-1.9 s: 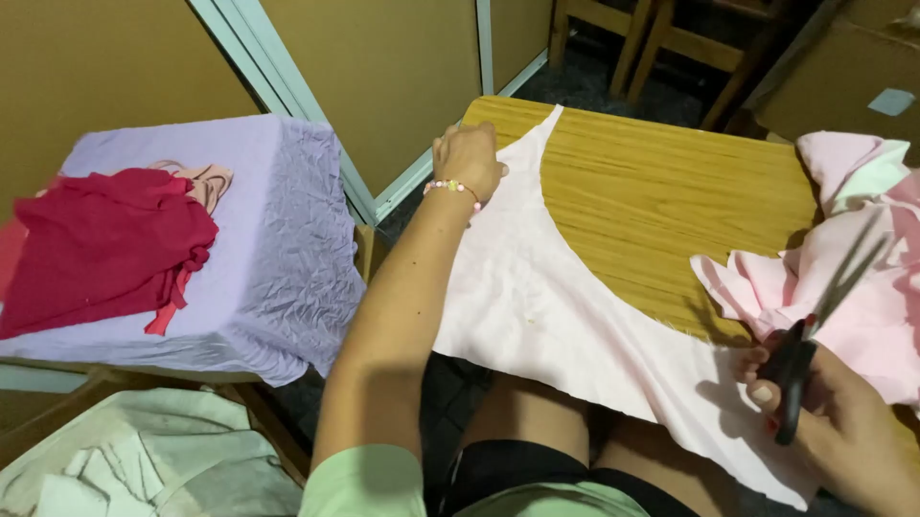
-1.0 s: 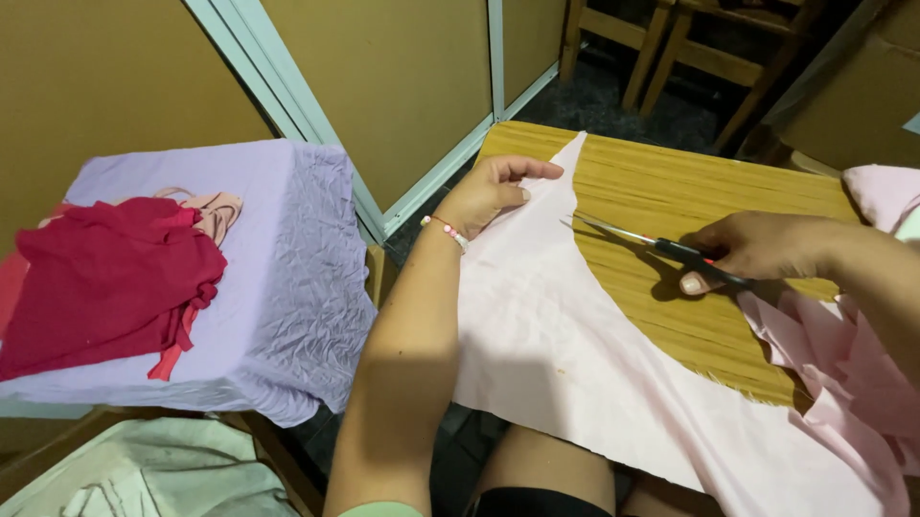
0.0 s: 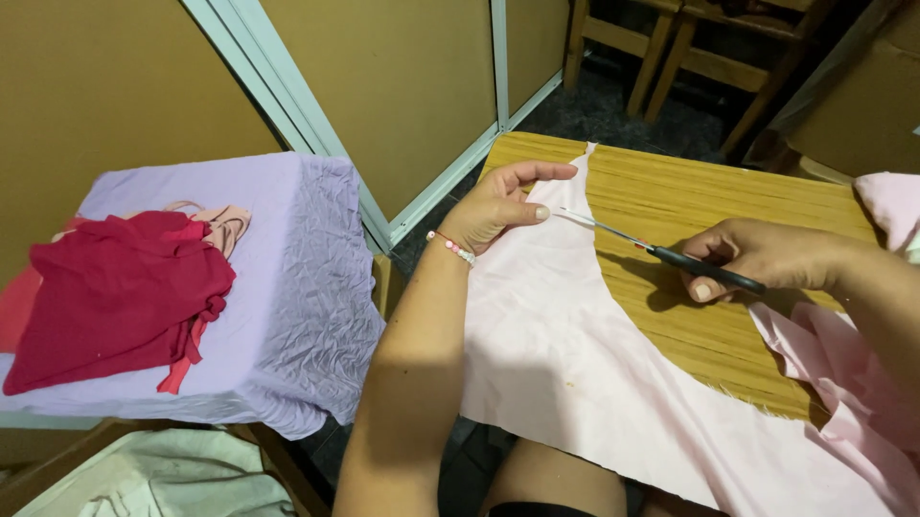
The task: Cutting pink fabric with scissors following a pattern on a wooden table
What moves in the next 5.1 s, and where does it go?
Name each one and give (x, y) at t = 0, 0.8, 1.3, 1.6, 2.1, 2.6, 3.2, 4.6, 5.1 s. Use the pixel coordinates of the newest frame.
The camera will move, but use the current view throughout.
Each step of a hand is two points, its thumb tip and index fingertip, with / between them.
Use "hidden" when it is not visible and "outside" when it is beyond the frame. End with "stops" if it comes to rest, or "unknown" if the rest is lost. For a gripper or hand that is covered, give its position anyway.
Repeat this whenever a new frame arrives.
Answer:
black and red scissors: (655, 251) (654, 249) (651, 251) (650, 252) (651, 256) (644, 254) (649, 251) (636, 238) (631, 238)
left hand: (551, 217)/(573, 173) (556, 219)/(575, 178) (563, 225)/(582, 179) (563, 231)/(587, 185) (563, 233)/(591, 190) (562, 236)/(592, 182) (535, 217)/(524, 218) (548, 216)/(543, 216) (549, 219)/(549, 213)
right hand: (689, 298)/(707, 293) (685, 294)/(708, 291) (683, 294)/(705, 292) (683, 294)/(705, 289) (685, 300)/(709, 295) (674, 296)/(698, 291) (679, 296)/(701, 291) (665, 290)/(692, 273) (658, 290)/(686, 275)

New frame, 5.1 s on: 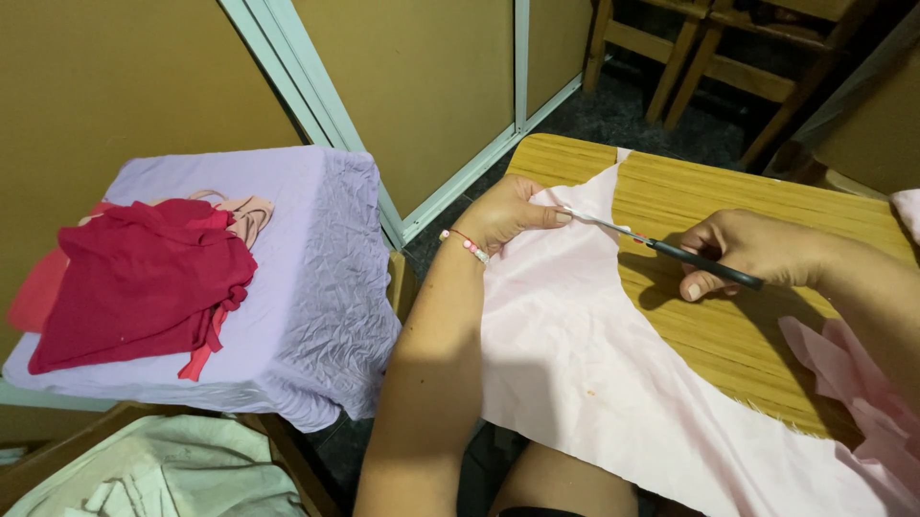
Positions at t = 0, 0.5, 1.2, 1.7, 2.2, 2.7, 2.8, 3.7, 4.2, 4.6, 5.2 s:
black and red scissors: (653, 244) (653, 241) (644, 241) (635, 238) (633, 238) (637, 240) (635, 239) (640, 200) (624, 193) (782, 209) outside
large pale pink fabric piece: (595, 362) (593, 361) (592, 360) (593, 359) (593, 359) (595, 360) (594, 360) (596, 357) (615, 358) (623, 325) (669, 388)
pale pink fabric offcut with thin tail: hidden hidden hidden hidden hidden hidden hidden hidden (654, 158) (759, 222) outside
left hand: (570, 221)/(570, 216) (572, 221)/(570, 218) (573, 224)/(564, 221) (576, 224)/(569, 225) (575, 221)/(561, 222) (580, 218)/(581, 214) (583, 223)/(584, 215) (588, 236)/(569, 239) (580, 224)/(575, 213) (517, 150)/(510, 156) (656, 245)/(667, 240)
right hand: (679, 298)/(708, 284) (682, 295)/(711, 283) (669, 295)/(701, 281) (660, 292)/(690, 280) (655, 287)/(684, 274) (658, 287)/(674, 281) (657, 288)/(670, 284) (641, 252)/(652, 257) (644, 244)/(641, 259) (809, 257)/(787, 275) outside/(851, 301)

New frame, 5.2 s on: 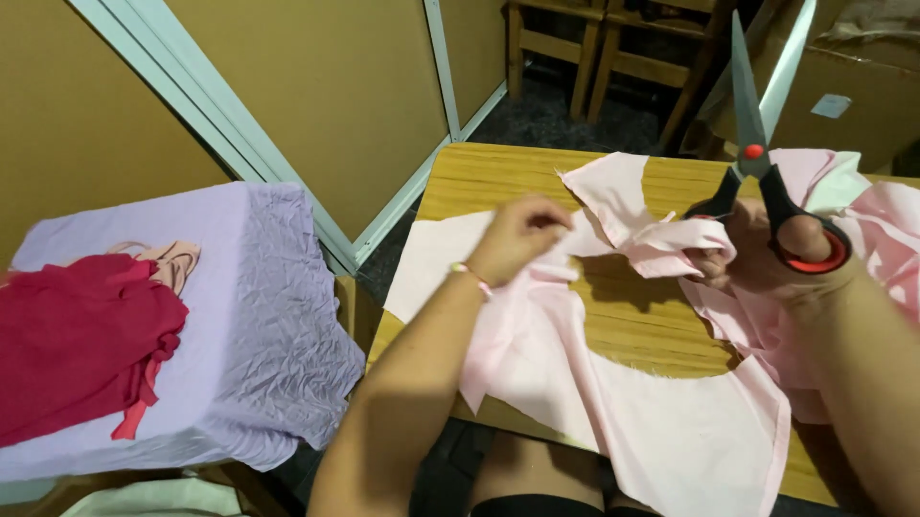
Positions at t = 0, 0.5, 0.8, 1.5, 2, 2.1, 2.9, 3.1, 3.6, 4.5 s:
black and red scissors: (755, 161) (801, 150) (651, 257) (786, 340) (797, 327) (799, 324) (826, 292) (844, 296) (779, 265) (784, 299)
large pale pink fabric piece: (553, 352) (553, 352) (553, 352) (553, 352) (553, 352) (553, 352) (651, 299) (630, 301) (607, 310) (760, 273)
pale pink fabric offcut with thin tail: (640, 223) (601, 198) (502, 185) (612, 161) (466, 134) (460, 139) (123, 310) stops
left hand: (564, 231)/(572, 225) (584, 180)/(593, 198) (528, 167)/(542, 179) (599, 127)/(596, 93) (442, 125)/(432, 73) (468, 160)/(459, 133) (622, 345)/(603, 270) (530, 279)/(555, 228) (534, 283)/(533, 293) (664, 141)/(704, 94)
right hand: (805, 231)/(710, 255) (798, 219)/(681, 195) (652, 324)/(585, 278) (764, 354)/(754, 330) (839, 431)/(814, 424) (849, 435)/(838, 418) (760, 344)/(733, 301) (774, 339)/(751, 310) (796, 320)/(856, 313) (760, 303)/(762, 278)

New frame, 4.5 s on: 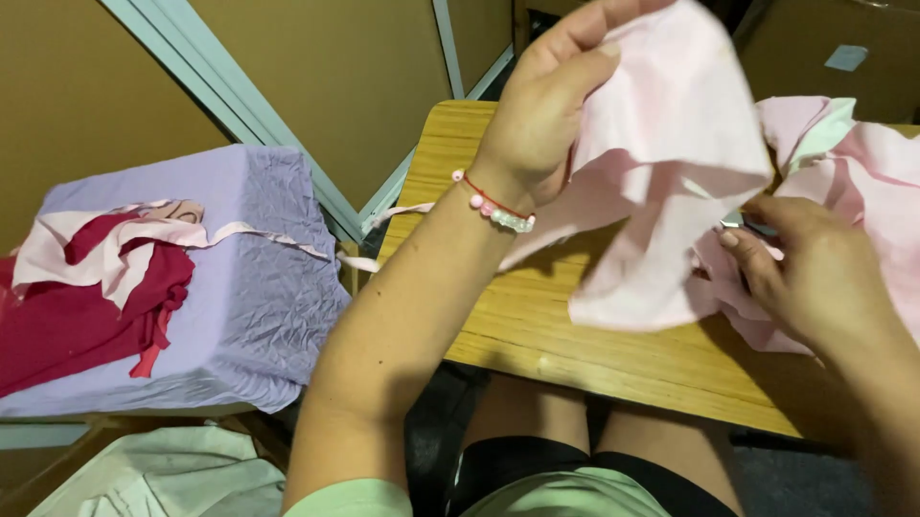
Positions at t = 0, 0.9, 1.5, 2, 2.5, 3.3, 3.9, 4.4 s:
black and red scissors: (747, 225) (724, 209) (724, 209) (724, 209) (723, 212) (724, 214) (742, 212) (710, 295)
large pale pink fabric piece: (668, 158) (490, 234) (509, 218) (555, 204) (543, 192) (536, 185) (512, 194) (491, 188)
left hand: (625, 62)/(661, 8) (463, 256)/(487, 240) (619, 263)/(635, 260) (612, 276)/(607, 281) (607, 273)/(602, 280) (600, 266)/(610, 270) (598, 269)/(608, 271) (596, 269)/(595, 267)
right hand: (734, 238)/(739, 214) (603, 304)/(595, 272) (623, 325)/(610, 314) (714, 257)/(703, 225) (731, 252)/(777, 256) (745, 255)/(800, 251) (783, 263)/(837, 266) (737, 382)/(778, 313)

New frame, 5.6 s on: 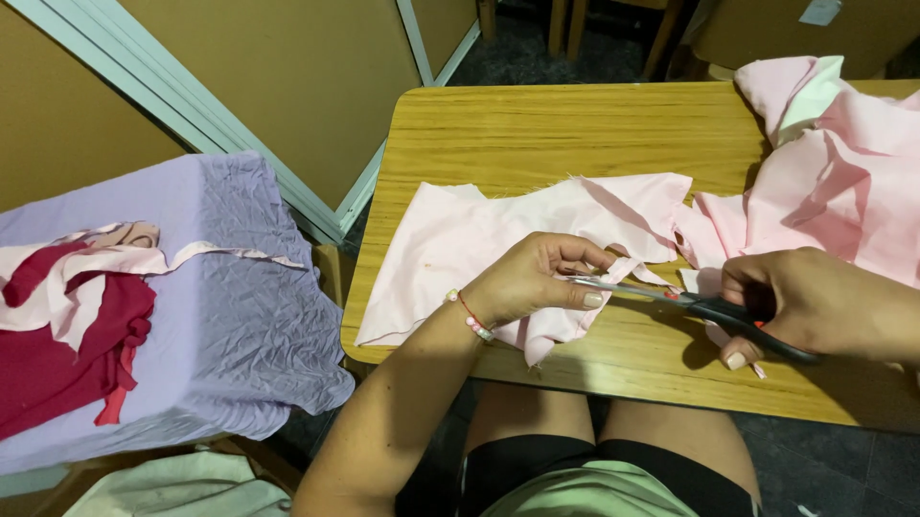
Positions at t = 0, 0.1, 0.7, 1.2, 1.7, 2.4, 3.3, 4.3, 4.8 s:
black and red scissors: (687, 300) (689, 300) (684, 299) (683, 298) (669, 300) (668, 302) (798, 208) (786, 230) (786, 230)
left hand: (599, 303)/(618, 268) (599, 302)/(618, 270) (595, 294)/(600, 283) (602, 293)/(600, 286) (599, 297)/(600, 289) (605, 300)/(603, 293) (602, 312)/(604, 308) (505, 337)/(512, 343) (589, 228)/(604, 232)
right hand: (722, 367)/(753, 323) (724, 367)/(754, 324) (717, 367)/(741, 330) (711, 367)/(749, 326) (697, 370)/(723, 324) (684, 370)/(715, 329) (787, 322)/(806, 217) (664, 254)/(665, 247) (625, 209)/(612, 181)

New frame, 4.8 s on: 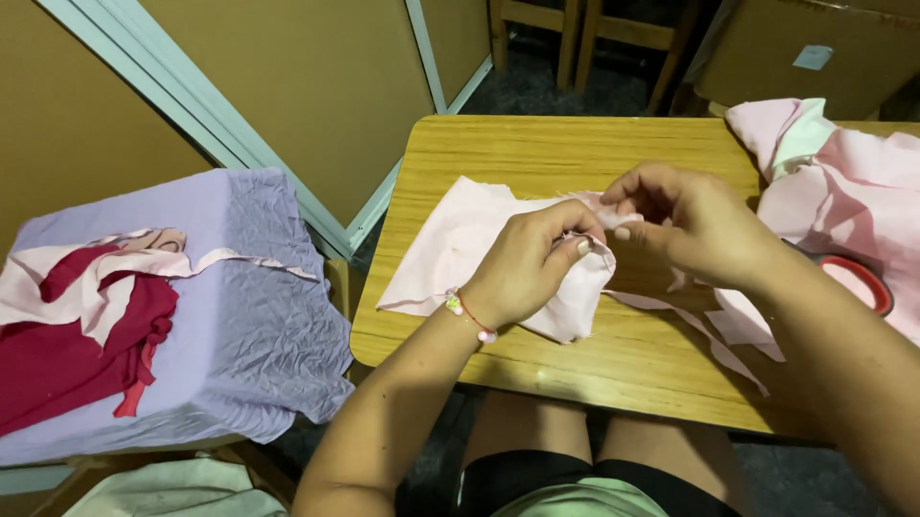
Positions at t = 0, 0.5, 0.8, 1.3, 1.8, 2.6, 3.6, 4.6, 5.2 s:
large pale pink fabric piece: (496, 244) (492, 242) (492, 243) (487, 245) (629, 247) (567, 273) (504, 134) (512, 267) (502, 263)
left hand: (585, 243)/(599, 247) (604, 237)/(592, 228) (607, 241)/(592, 235) (600, 239)/(579, 230) (487, 321)/(507, 318) (395, 369)/(402, 346) (320, 105)/(320, 107) (524, 117)/(511, 109) (471, 147)/(459, 158)
right hand: (620, 229)/(608, 203) (608, 230)/(601, 203) (618, 224)/(612, 183) (604, 255)/(600, 197) (738, 124)/(765, 86) (759, 109)/(775, 77) (712, 109)/(716, 93) (607, 373)/(609, 340) (565, 434)/(550, 367)

